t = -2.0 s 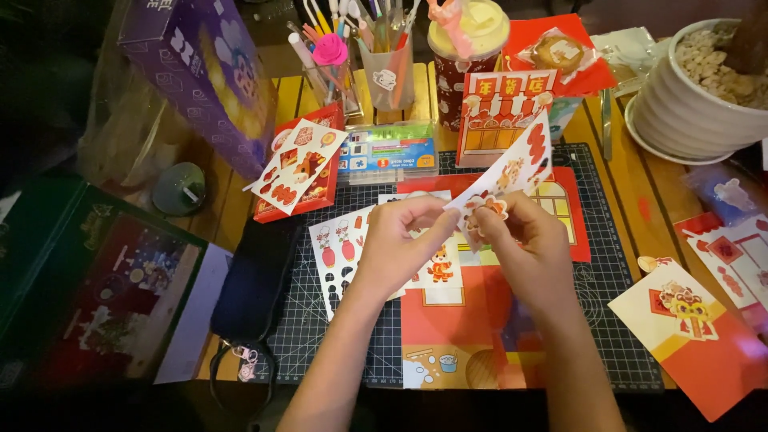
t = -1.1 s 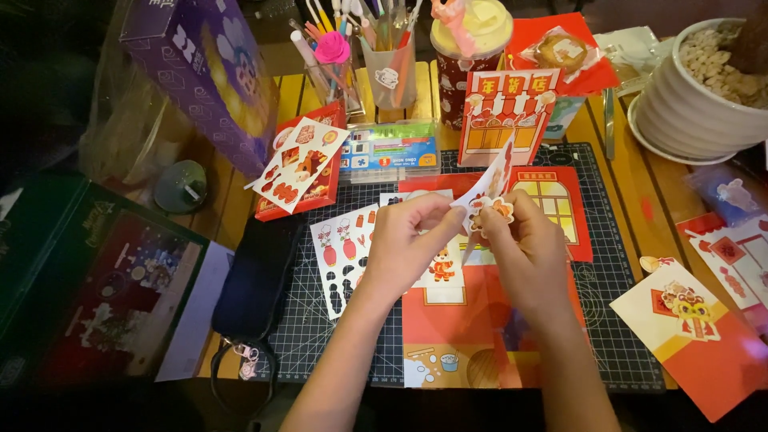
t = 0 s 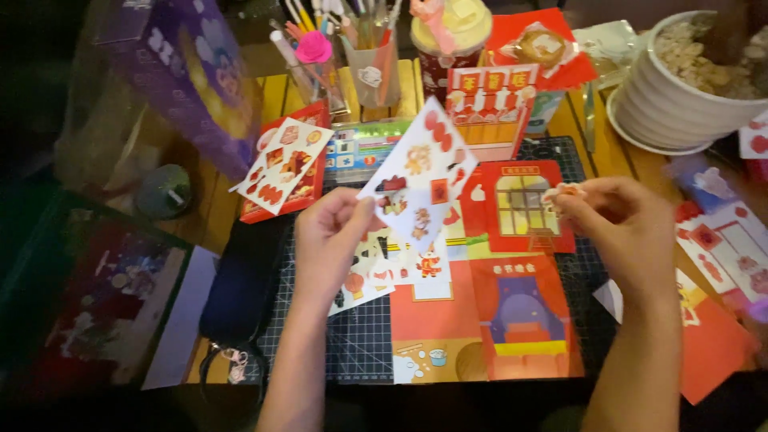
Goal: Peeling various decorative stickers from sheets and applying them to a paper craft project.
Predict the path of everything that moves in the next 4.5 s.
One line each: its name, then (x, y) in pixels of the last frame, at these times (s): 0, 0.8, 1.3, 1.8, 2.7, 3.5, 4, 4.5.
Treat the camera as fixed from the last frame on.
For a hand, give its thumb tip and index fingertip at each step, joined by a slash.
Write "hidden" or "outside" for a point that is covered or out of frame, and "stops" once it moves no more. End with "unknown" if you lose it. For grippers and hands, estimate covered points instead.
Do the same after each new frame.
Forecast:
white sticker sheet with red circles and cartoon characters: (419, 176) (415, 226) (411, 226) (417, 238) (416, 235) (410, 233) (349, 221) (349, 221)
cartoon character sticker: (564, 197) (545, 217) (542, 219) stops
left hand: (374, 199)/(382, 215) (369, 249)/(379, 254) (369, 251)/(371, 262) (387, 272)/(357, 284) (400, 272)/(355, 292) (406, 266)/(384, 227) (327, 229)/(314, 211) (318, 237)/(314, 221)
right hand: (561, 194)/(573, 194) (541, 216)/(546, 206) (535, 212)/(543, 212) (534, 212)/(545, 200) (592, 205)/(580, 195) (445, 223)/(453, 211) (462, 213)/(447, 189) (435, 229)/(429, 218)

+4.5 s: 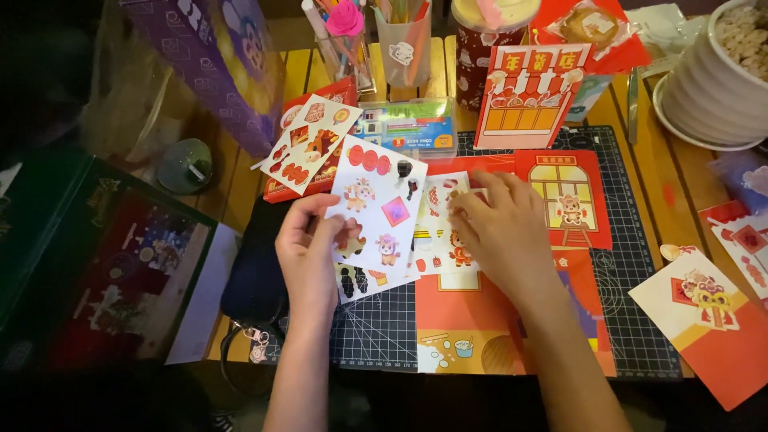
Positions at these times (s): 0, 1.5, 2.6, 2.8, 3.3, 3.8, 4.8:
white sticker sheet with red circles and cartoon characters: (374, 204) (462, 219) stops
small white tape roll: hidden (518, 214) (503, 216) (510, 205) (514, 197) (507, 193) (489, 204)
left hand: (339, 219)/(336, 203) (491, 209)/(507, 195) (496, 226)/(501, 206) (511, 230)/(503, 223) (515, 228)/(510, 219) (507, 227)/(507, 216) (498, 217)/(496, 214)
right hand: (459, 217)/(453, 205) (526, 231)/(513, 227) (505, 220)/(493, 218) (510, 207)/(515, 191) (515, 214)/(521, 196) (514, 213)/(520, 192) (517, 216)/(528, 185)

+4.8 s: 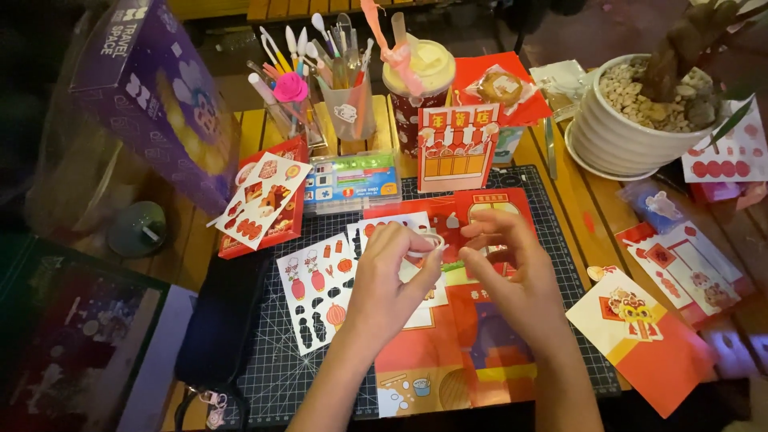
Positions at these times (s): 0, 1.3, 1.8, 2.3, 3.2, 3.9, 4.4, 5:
cartoon character sticker: (508, 241) (508, 241) (508, 236) (496, 239) hidden (418, 227) (426, 232) (427, 235)
small white tape roll: (425, 247) (382, 258) (406, 269) (378, 254) stops
left hand: (439, 256)/(437, 254) (387, 258)/(389, 256) (420, 271)/(415, 257) (484, 265)/(477, 235) (414, 232)/(434, 230) (434, 240)/(438, 237) (443, 254)/(443, 255) (426, 249)/(437, 208)
right hand: (455, 254)/(462, 225) (526, 242)/(539, 202) (496, 248)/(508, 201) (514, 236)/(530, 209) (458, 236)/(430, 219) (456, 242)/(440, 229) (468, 240)/(465, 230) (479, 235)/(476, 235)

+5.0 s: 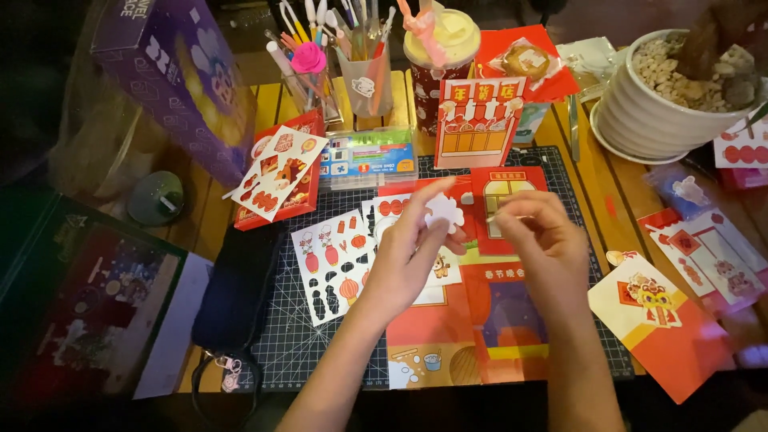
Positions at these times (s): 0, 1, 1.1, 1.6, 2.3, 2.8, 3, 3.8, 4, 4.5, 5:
cartoon character sticker: (444, 212) (455, 229) (455, 229) (460, 228) (470, 228) (452, 220) (449, 220) (448, 219) (448, 219) (446, 220) (457, 227)
left hand: (442, 228)/(455, 186) (449, 248)/(460, 213) (449, 249)/(460, 214) (456, 237)/(460, 196) (458, 242)/(463, 227) (449, 230)/(456, 228) (448, 236)/(453, 233) (448, 237)/(453, 236) (449, 240)/(451, 238) (447, 239)/(449, 238) (452, 239)/(458, 240)
right hand: (497, 216)/(494, 216) (459, 237)/(467, 231) (460, 236)/(471, 226) (458, 234)/(458, 229) (483, 225)/(477, 246) (459, 230)/(463, 217) (454, 233)/(454, 221) (457, 232)/(459, 217) (459, 230)/(459, 220) (456, 235)/(453, 228) (467, 234)/(467, 234)

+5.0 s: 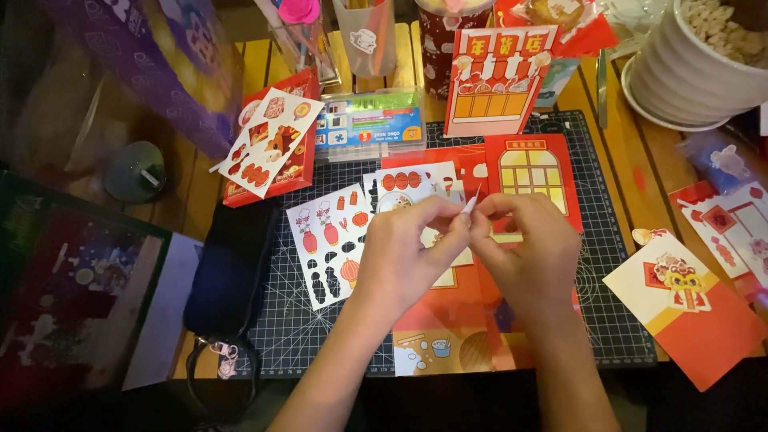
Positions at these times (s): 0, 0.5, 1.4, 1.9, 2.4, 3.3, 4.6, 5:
cartoon character sticker: (470, 204) (467, 196) (468, 198) (473, 203) (477, 203) (490, 201) (495, 192) (494, 192)
left hand: (464, 218)/(470, 219) (458, 213)/(463, 213) (461, 219)/(467, 216) (467, 217)/(474, 215) (462, 213)/(475, 213) (468, 214)/(480, 217) (476, 191)/(476, 194) (476, 197)/(477, 202)
right hand: (480, 212)/(480, 211) (472, 206)/(475, 203) (482, 206)/(478, 206) (483, 213)/(483, 210) (503, 200)/(497, 192) (473, 209)/(476, 211) (488, 201)/(480, 203) (504, 205)/(491, 206)

